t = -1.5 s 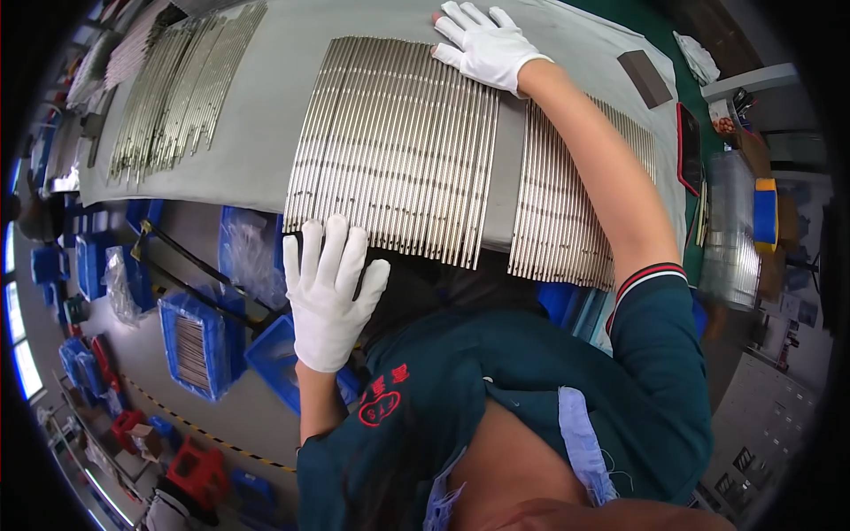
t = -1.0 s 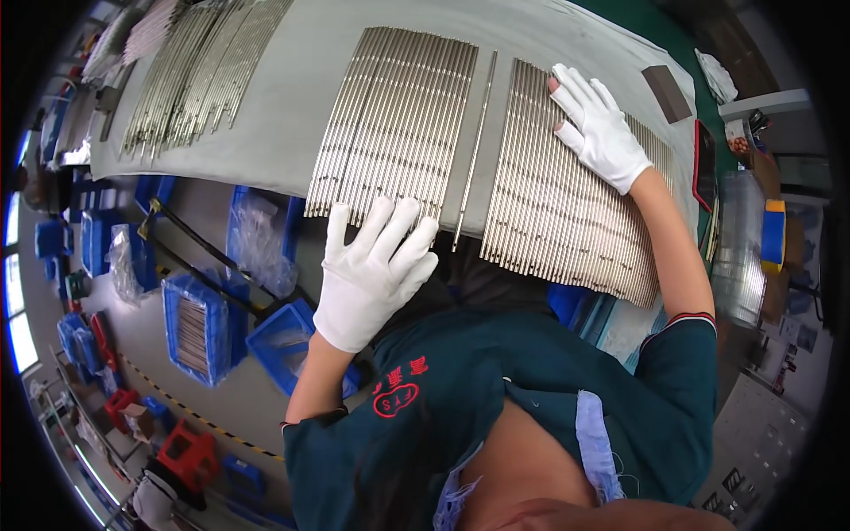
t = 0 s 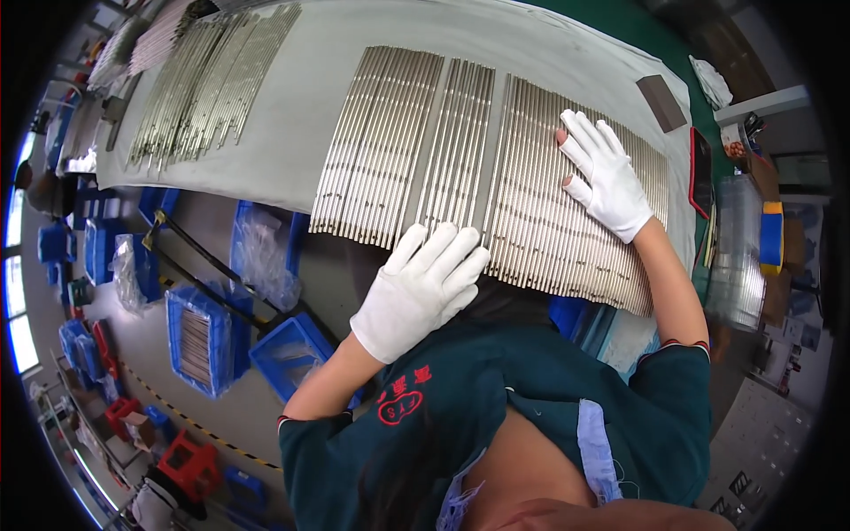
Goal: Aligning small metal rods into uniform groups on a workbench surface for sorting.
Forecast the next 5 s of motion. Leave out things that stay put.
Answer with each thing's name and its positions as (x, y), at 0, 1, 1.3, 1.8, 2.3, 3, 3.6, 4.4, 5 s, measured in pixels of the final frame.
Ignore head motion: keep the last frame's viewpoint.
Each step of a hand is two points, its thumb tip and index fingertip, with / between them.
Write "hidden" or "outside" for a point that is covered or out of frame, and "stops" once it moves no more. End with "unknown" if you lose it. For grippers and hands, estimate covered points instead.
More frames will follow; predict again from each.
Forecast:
row of shiny metal rods: (511, 179) (493, 168) (489, 168) (495, 165) (489, 167) (489, 169) (493, 170) (502, 173) (521, 182)
left hand: (468, 289)/(478, 254) (402, 246)/(390, 205) (385, 245)/(374, 201) (404, 257)/(394, 209) (360, 237)/(338, 198) (364, 246)/(345, 206) (431, 271)/(427, 227) (410, 261)/(405, 223) (471, 286)/(478, 243)

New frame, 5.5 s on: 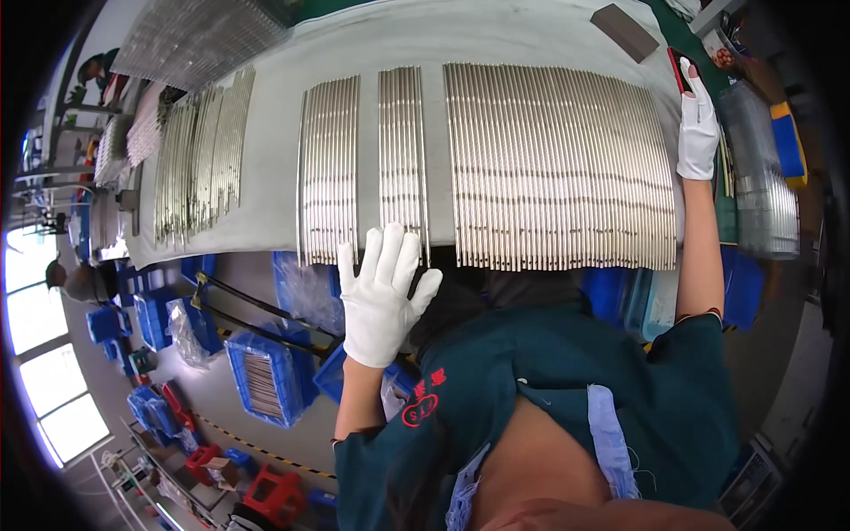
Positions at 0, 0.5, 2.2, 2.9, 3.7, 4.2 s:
row of shiny metal rods: (511, 166) (518, 167) (542, 167) (550, 170) stops
left hand: (433, 273)/(409, 233) (437, 277)/(427, 244) (450, 283)/(439, 241) (488, 285)/(483, 225) (485, 286)/(486, 227) (538, 290)/(556, 237)

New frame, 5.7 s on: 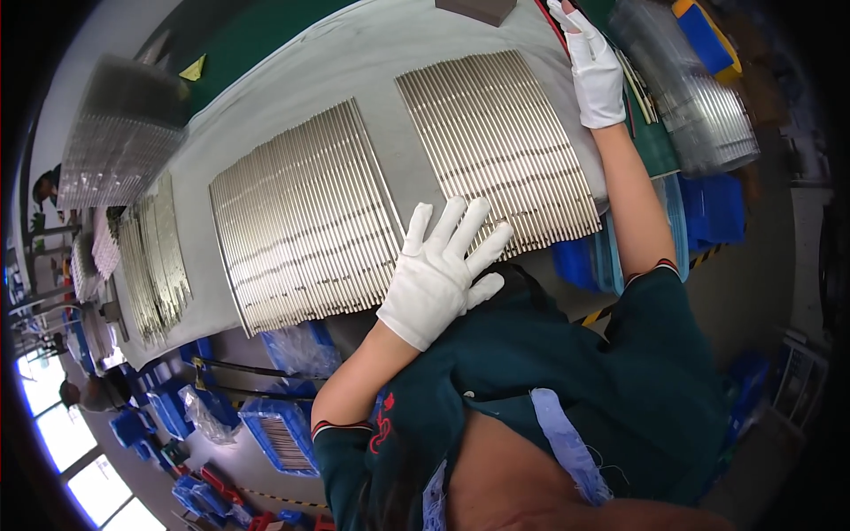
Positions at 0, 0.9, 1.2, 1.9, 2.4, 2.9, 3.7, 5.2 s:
row of shiny metal rods: (339, 212) (339, 208) (351, 206) (354, 198) (354, 196) (376, 192) stops
left hand: (496, 281)/(500, 225) (484, 287)/(483, 232) (479, 286)/(475, 228) (483, 291)/(484, 236) (514, 280)/(521, 226) (554, 277)/(563, 209) (584, 272)/(592, 204) (435, 291)/(400, 239)
right hand: (560, 29)/(552, 5) (561, 30)/(556, 6) (562, 24)/(555, 10) (568, 29)/(562, 9) (577, 28)/(567, 8) (584, 31)/outside (579, 30)/(571, 9) (499, 200)/(477, 148)

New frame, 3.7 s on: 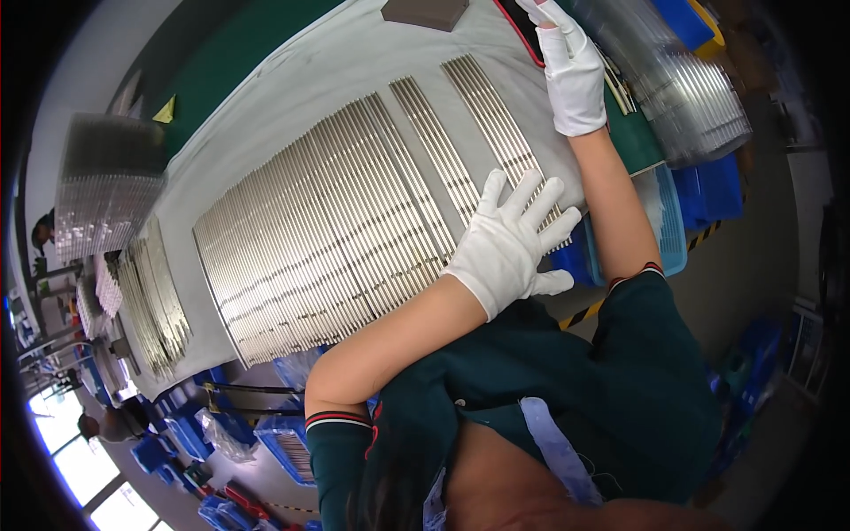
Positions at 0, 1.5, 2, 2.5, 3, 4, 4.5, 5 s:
row of shiny metal rods: (345, 223) (344, 217) (334, 226) (320, 234) (319, 237) (327, 218) (336, 227) (342, 224)
left hand: (564, 282)/(569, 209) (414, 312)/(373, 266) (415, 311)/(375, 265) (418, 311)/(379, 261) (430, 309)/(397, 257) (421, 316)/(363, 260) (378, 307)/(316, 266) (304, 303)/(255, 284)
right hand: (537, 22)/(526, 0) (467, 217)/(440, 166) (481, 216)/(450, 168) (408, 273)/(361, 228) (489, 216)/(453, 172) (490, 208)/(453, 161) (486, 205)/(450, 154) (489, 201)/(461, 149)

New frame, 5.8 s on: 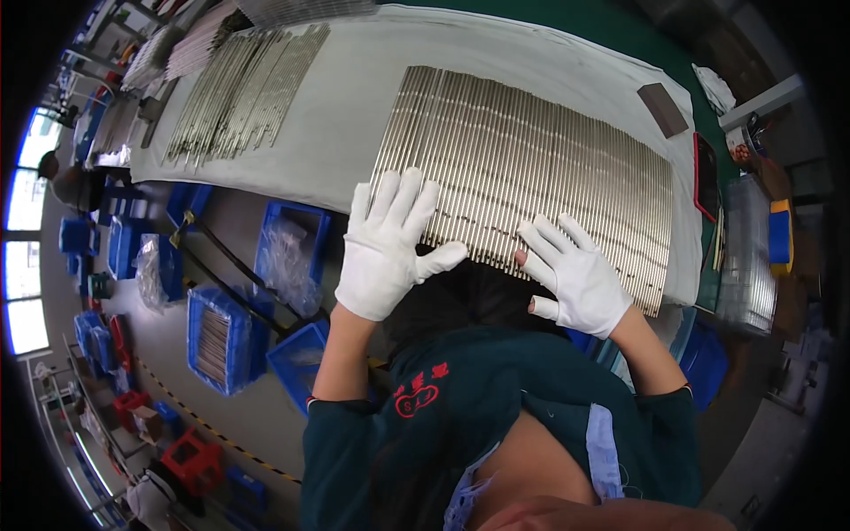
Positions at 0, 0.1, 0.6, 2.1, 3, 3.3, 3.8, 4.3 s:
row of shiny metal rods: (518, 179) (517, 179) (507, 176) (486, 175) (500, 189) (504, 192) (497, 192) (488, 191)
left hand: (462, 256)/(430, 190) (430, 239)/(390, 182) (460, 283)/(434, 220) (439, 285)/(407, 225) (364, 265)/(315, 223) (372, 266)/(316, 220) (379, 263)/(328, 219) (384, 259)/(334, 213)
right hand: (528, 303)/(522, 251) (523, 309)/(515, 258) (542, 272)/(546, 218) (493, 190)/(485, 134) (383, 102)/(371, 75) (400, 102)/(387, 73) (361, 106)/(349, 80) (385, 107)/(367, 78)

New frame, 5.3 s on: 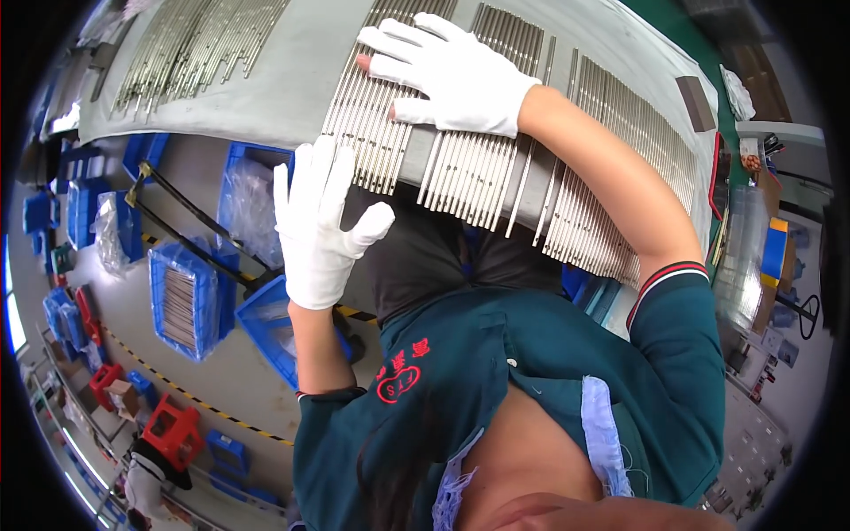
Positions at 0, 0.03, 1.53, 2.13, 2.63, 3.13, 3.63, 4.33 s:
row of shiny metal rods: (485, 153) (484, 152) (517, 133) (527, 132) (531, 134) (528, 140) (529, 140) (556, 154)
left hand: (393, 209)/(342, 149) (394, 209)/(344, 148) (416, 90)/(443, 63) (457, 110)/(470, 59) (406, 88)/(416, 48) (470, 132)/(494, 93) (469, 131)/(488, 89) (515, 167)/(538, 114)
right hand: (391, 110)/(362, 54) (385, 110)/(355, 55) (617, 206)/(623, 157) (615, 204)/(623, 157) (612, 202)/(621, 157) (611, 201)/(619, 156) (610, 201)/(617, 155) (600, 199)/(611, 152)

